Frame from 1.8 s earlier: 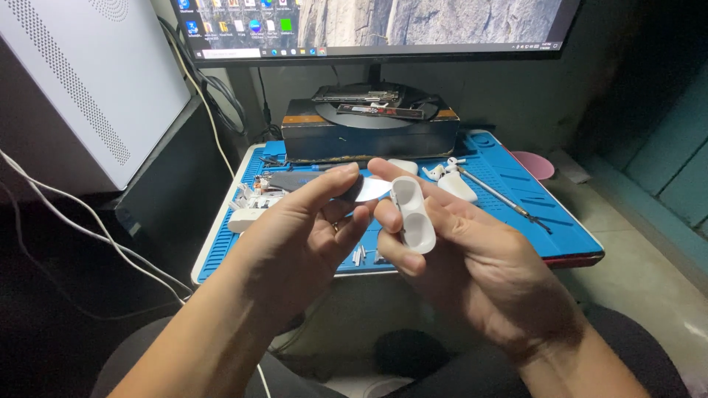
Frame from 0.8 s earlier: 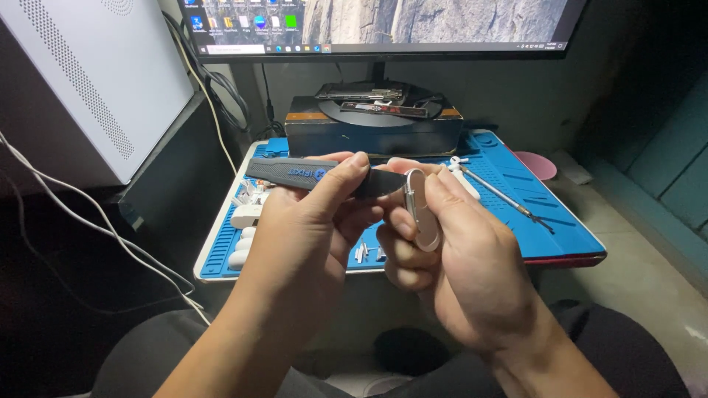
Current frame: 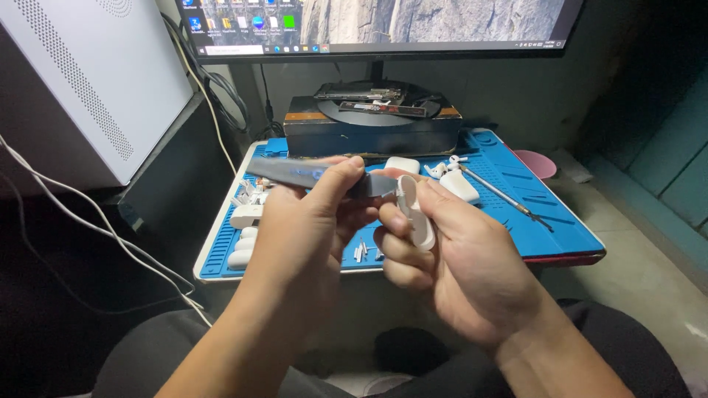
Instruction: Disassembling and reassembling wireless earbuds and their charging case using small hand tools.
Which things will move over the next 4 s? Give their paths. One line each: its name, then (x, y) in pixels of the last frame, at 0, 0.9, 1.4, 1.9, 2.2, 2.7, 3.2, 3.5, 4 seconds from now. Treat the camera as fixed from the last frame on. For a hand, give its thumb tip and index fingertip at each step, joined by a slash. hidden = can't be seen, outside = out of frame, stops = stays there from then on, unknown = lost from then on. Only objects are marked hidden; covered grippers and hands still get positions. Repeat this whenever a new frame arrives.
black iFixit pry tool: (315, 177) (367, 159) (413, 191) (322, 153) (351, 162) (392, 181) (384, 163) (279, 119) (318, 142)
white case lid outer shell: (416, 212) (411, 204) (415, 190) (421, 167) (392, 208) (382, 216) (384, 220) (404, 198) (401, 203)
white lid liner with two hollows: (415, 211) (410, 204) (414, 192) (421, 174) (402, 193) (378, 216) (381, 220) (404, 201) (400, 201)
left hand: (356, 160)/(355, 160) (393, 190)/(389, 208) (372, 213)/(388, 188) (393, 182)/(375, 158) (367, 206)/(374, 199) (388, 204)/(384, 204) (398, 202)/(398, 189) (283, 106)/(355, 125) (359, 142)/(351, 138)
right hand: (409, 177)/(395, 193) (429, 181)/(401, 173) (428, 161)/(386, 185) (465, 162)/(405, 153) (424, 196)/(386, 185) (413, 180)/(361, 192) (412, 184)/(372, 177) (441, 170)/(364, 186) (439, 175)/(368, 186)

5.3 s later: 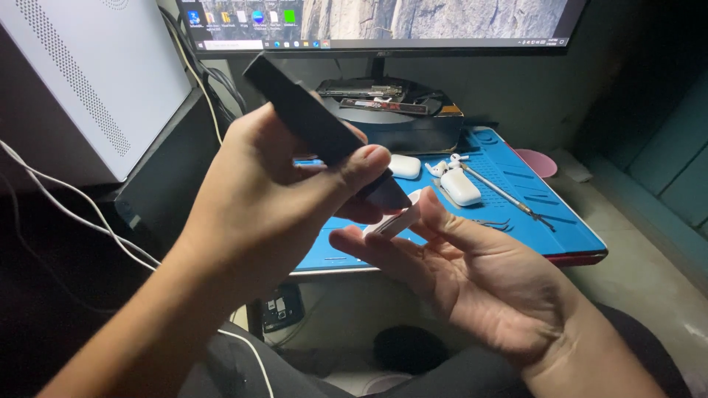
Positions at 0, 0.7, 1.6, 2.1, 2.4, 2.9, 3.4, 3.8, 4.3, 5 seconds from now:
black iFixit pry tool: (329, 135) (332, 153) (329, 197) (378, 253) (362, 206) (362, 184) (335, 177) (366, 187) (368, 176) (343, 164)
white case lid outer shell: (397, 218) (404, 222) (409, 199) (412, 186) (415, 189) (419, 195) (404, 203) (405, 214) (396, 215) (413, 214)
white lid liner with two hollows: (395, 218) (404, 221) hidden hidden hidden hidden (407, 206) (407, 213) (396, 214) (344, 202)
left hand: (383, 151)/(368, 154) (399, 171)/(362, 174) (400, 183)/(373, 198) (415, 205)/(403, 219) (406, 177)/(382, 215) (418, 164)/(385, 197) (379, 191)/(387, 190) (411, 209)/(409, 213) (392, 187)/(376, 218) (354, 182)/(355, 198)
right hand: (428, 192)/(374, 197) (430, 198)/(387, 193) (417, 181)/(368, 183) (424, 171)/(399, 170) (418, 177)/(390, 177) (425, 177)/(409, 176) (421, 181)/(376, 190) (412, 189)/(374, 185) (401, 189)/(382, 239) (422, 200)/(399, 195)

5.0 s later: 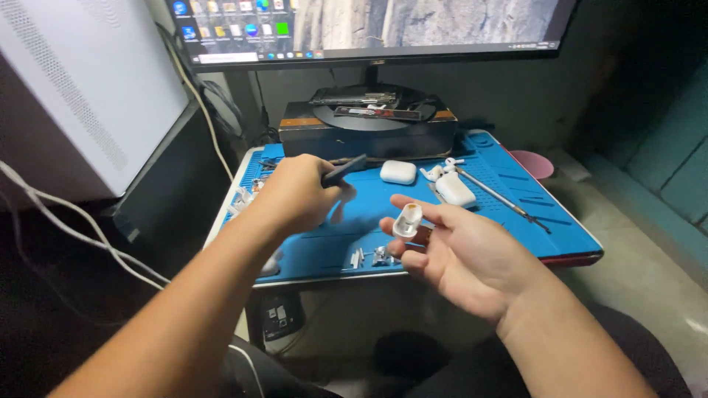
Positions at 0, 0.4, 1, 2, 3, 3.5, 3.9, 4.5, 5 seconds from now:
black iFixit pry tool: (337, 172) (306, 175) (254, 210) (344, 203) (320, 179) (328, 191) (327, 167) (321, 148) (338, 160)
white case lid outer shell: (407, 221) (414, 221) (407, 225) (374, 200) (377, 183) (392, 195) (403, 168) (410, 157) (411, 159)
white lid liner with two hollows: (336, 212) hidden hidden (246, 227) stops
small metal hinge: hidden hidden hidden hidden (375, 185) (382, 194) (388, 176) (390, 162) (394, 168)
left hand: (349, 190)/(350, 206) (329, 203)/(325, 213) (259, 233)/(263, 220) (379, 214)/(376, 219) (363, 194)/(365, 186) (373, 201)/(373, 203) (388, 181)/(381, 177) (386, 164)/(385, 165) (391, 174)/(387, 170)
right hand: (416, 207)/(394, 202) (425, 199)/(396, 190) (398, 226)/(392, 199) (384, 183)/(370, 180) (397, 169)/(386, 170) (387, 200)/(389, 195) (386, 188)/(402, 155) (387, 184)/(411, 147) (389, 186)/(402, 143)

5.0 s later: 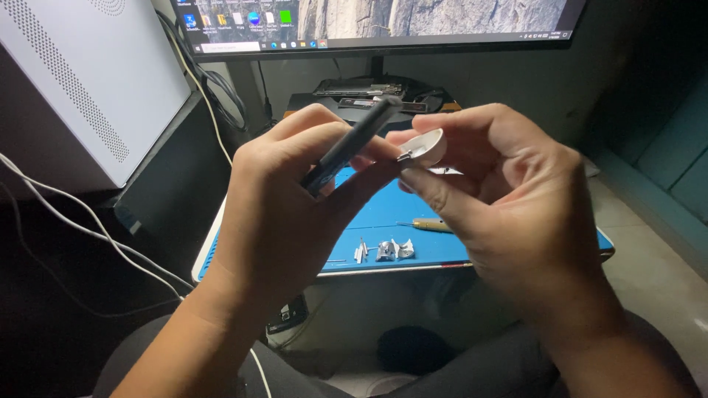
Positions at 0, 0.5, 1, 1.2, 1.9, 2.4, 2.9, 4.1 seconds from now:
black iFixit pry tool: (345, 149) (281, 172) (172, 166) (122, 165) (296, 169) (370, 185) (463, 196) (472, 210)
white case lid outer shell: (423, 148) (405, 193) (330, 207) (294, 224) (319, 230) stops
small metal hinge: (404, 158) (329, 170) (227, 153) (188, 147) (346, 171) (434, 216) (537, 204) (526, 204)
left hand: (400, 164)/(396, 160) (317, 173)/(325, 182) (217, 159)/(217, 164) (177, 155)/(177, 157) (336, 176)/(340, 188) (377, 193)/(373, 211) (456, 210)/(454, 190) (310, 148)/(309, 155)
right hand: (398, 177)/(412, 132) (407, 210)/(394, 186) (327, 220)/(310, 201) (317, 239)/(296, 223) (358, 168)/(349, 169) (438, 215)/(427, 214) (552, 192)/(521, 198) (537, 187)/(522, 195)

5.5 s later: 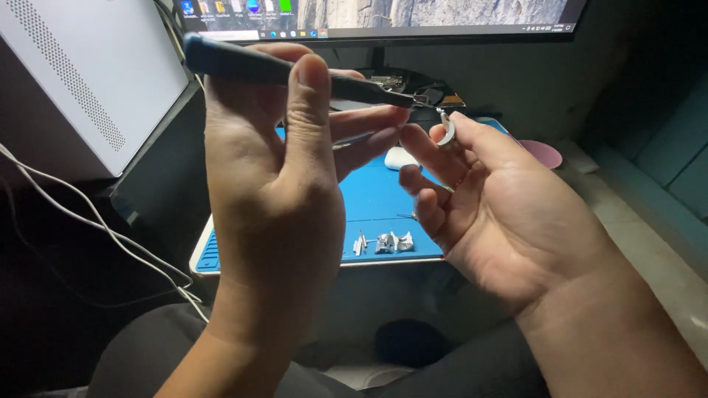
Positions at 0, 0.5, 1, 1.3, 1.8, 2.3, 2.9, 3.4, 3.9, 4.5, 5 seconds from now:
small metal hinge: (445, 128) (438, 124) (435, 133) (428, 144) (415, 142) (422, 173) (410, 248) (413, 249) hidden hidden (456, 253)
black screwdriver with blue cap: (304, 75) (301, 73) (319, 81) (310, 109) (297, 135) (292, 111) (392, 227) (388, 226) (397, 239) (369, 173) (431, 181)
left hand: (310, 67)/(307, 59) (319, 67)/(313, 58) (342, 85)/(332, 78) (328, 111)/(324, 100) (329, 138)/(315, 123) (321, 136)/(336, 134) (404, 238)/(370, 249) (406, 242)/(380, 257) (390, 265)/(383, 250) (374, 193)/(368, 192) (473, 189)/(486, 184)
right hand: (450, 114)/(445, 139) (447, 109)/(438, 134) (448, 118)/(432, 142) (444, 128)/(430, 159) (433, 124)/(409, 140) (415, 170)/(417, 202) (396, 261)/(382, 272) (400, 261)/(414, 279) (397, 263)/(424, 282) (426, 226)/(446, 252) (445, 264)/(451, 271)

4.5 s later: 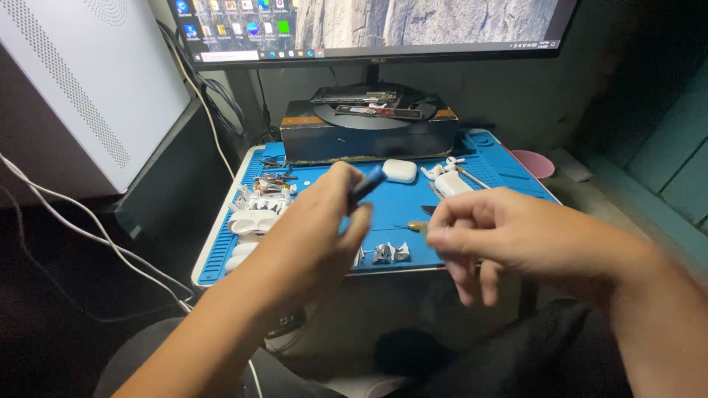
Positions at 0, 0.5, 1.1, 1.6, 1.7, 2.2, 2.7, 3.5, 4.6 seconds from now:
small metal hinge: hidden (449, 262) (451, 255) (469, 229) (473, 232) (496, 217) (474, 204) (432, 178) (393, 195)
black screwdriver with blue cap: (363, 188) (422, 194) (488, 202) (488, 202) (488, 202) (488, 202) (488, 202) hidden hidden
curved metal tweezers: hidden hidden hidden hidden hidden (462, 233) (316, 119) (283, 206) (302, 151)
left hand: (369, 205)/(363, 205) (465, 199)/(478, 195) (463, 216)/(461, 220) (452, 229)/(444, 235) (450, 231)/(444, 230) (471, 214)/(467, 221) (327, 125)/(327, 145) (310, 198)/(302, 195) (343, 160)/(311, 148)
right hand: (419, 237)/(439, 262) (438, 274)/(444, 280) (439, 261)/(440, 274) (467, 228)/(463, 242) (470, 231)/(469, 240) (497, 207)/(484, 216) (461, 192)/(455, 200) (415, 180)/(417, 203) (381, 208)/(384, 229)

